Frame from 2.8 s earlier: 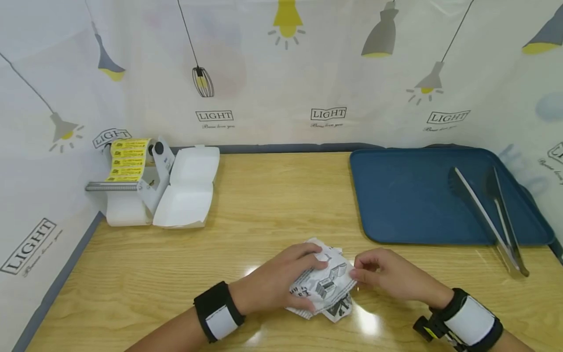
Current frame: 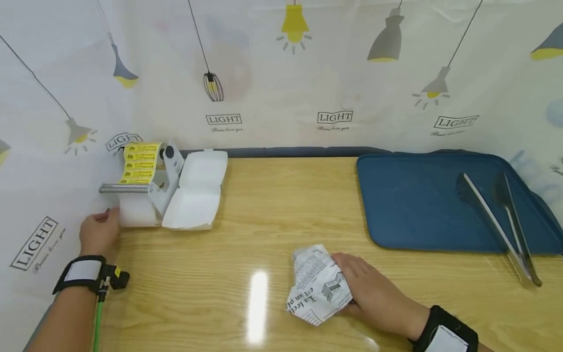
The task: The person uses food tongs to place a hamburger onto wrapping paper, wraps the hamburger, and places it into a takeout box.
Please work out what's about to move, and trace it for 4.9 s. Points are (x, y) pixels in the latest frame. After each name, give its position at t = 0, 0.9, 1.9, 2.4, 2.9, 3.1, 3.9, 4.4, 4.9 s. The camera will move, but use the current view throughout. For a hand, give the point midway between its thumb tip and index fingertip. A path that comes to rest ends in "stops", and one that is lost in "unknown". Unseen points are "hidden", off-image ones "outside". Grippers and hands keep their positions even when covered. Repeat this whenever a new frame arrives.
yellow label sticker: hidden hidden hidden (129, 187) (130, 187) (130, 187) (216, 206) (341, 299) (341, 308)

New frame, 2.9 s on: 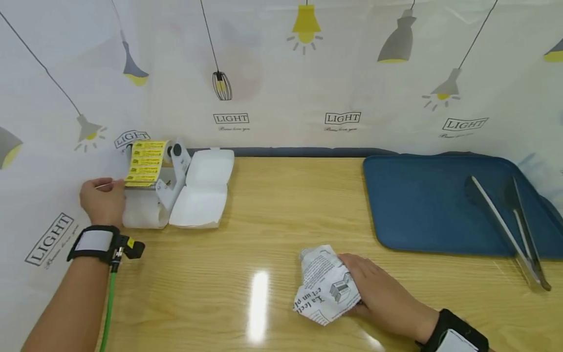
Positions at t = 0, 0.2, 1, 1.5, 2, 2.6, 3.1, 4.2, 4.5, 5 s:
hamburger wrapped in newsprint-patterned paper: (326, 285) (327, 285) (327, 285) (327, 287) (330, 286) (331, 284) (333, 285) (332, 280) (330, 276) (330, 272)
yellow label sticker: (137, 184) (137, 184) (225, 204) (349, 300) (348, 309) (344, 309) (343, 306) (343, 297) (342, 295) (340, 292)

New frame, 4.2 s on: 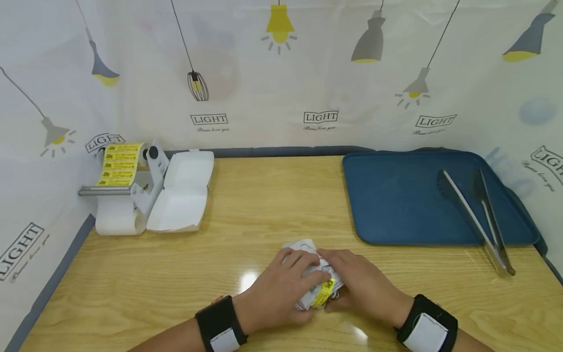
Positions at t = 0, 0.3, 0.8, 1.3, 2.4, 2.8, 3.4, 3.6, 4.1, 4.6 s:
white and green clamshell takeout box: (182, 192) (182, 192) (182, 192) (182, 192) (206, 208) (240, 230) stops

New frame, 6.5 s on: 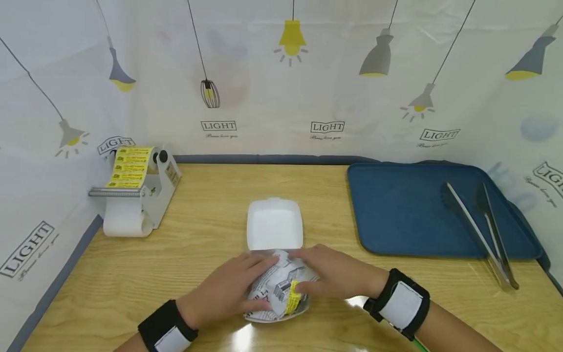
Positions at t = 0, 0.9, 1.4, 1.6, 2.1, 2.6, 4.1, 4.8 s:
yellow label sticker: (294, 297) (303, 304) (301, 293) (301, 293) (301, 293) (301, 293) hidden hidden
white and green clamshell takeout box: (276, 256) (286, 260) (287, 258) (287, 258) (288, 249) (289, 268) (294, 270) (296, 269)
left hand: (277, 275) (287, 279) (254, 229) (252, 220) (251, 210) (255, 255) (277, 276) (278, 276)
right hand: (291, 267) (307, 274) (318, 233) (316, 225) (317, 213) (312, 244) (316, 277) (318, 275)

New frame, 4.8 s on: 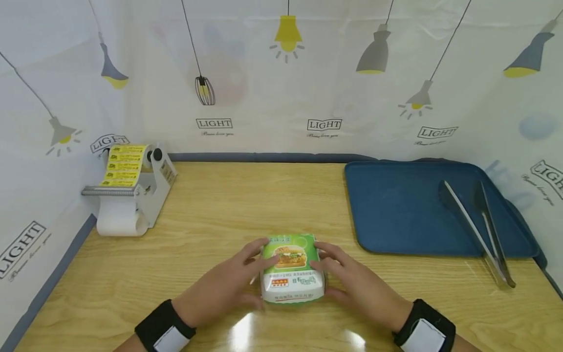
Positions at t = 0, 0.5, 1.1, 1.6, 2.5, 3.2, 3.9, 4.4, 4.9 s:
left hand: (274, 275) (272, 271) (277, 281) (277, 276) (276, 274) (273, 272) (274, 265) (275, 267) (274, 260)
right hand: (314, 275) (313, 274) (311, 277) (301, 270) (300, 265) (299, 263) (299, 258) (297, 263) (309, 266)

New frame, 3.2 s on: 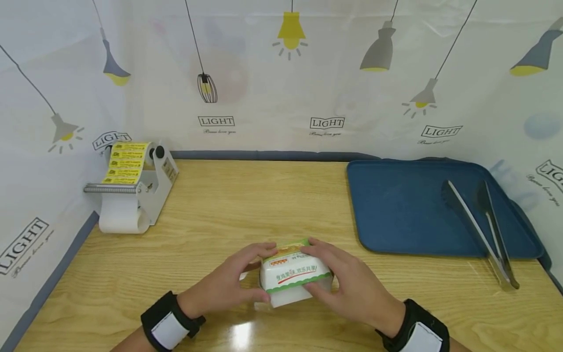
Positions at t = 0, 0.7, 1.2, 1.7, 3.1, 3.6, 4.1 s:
left hand: (275, 271) (276, 264) (277, 266) (276, 259) (274, 255) (276, 262) (277, 282)
right hand: (301, 263) (301, 257) (299, 262) (312, 265) (301, 270) (303, 273) (310, 275)

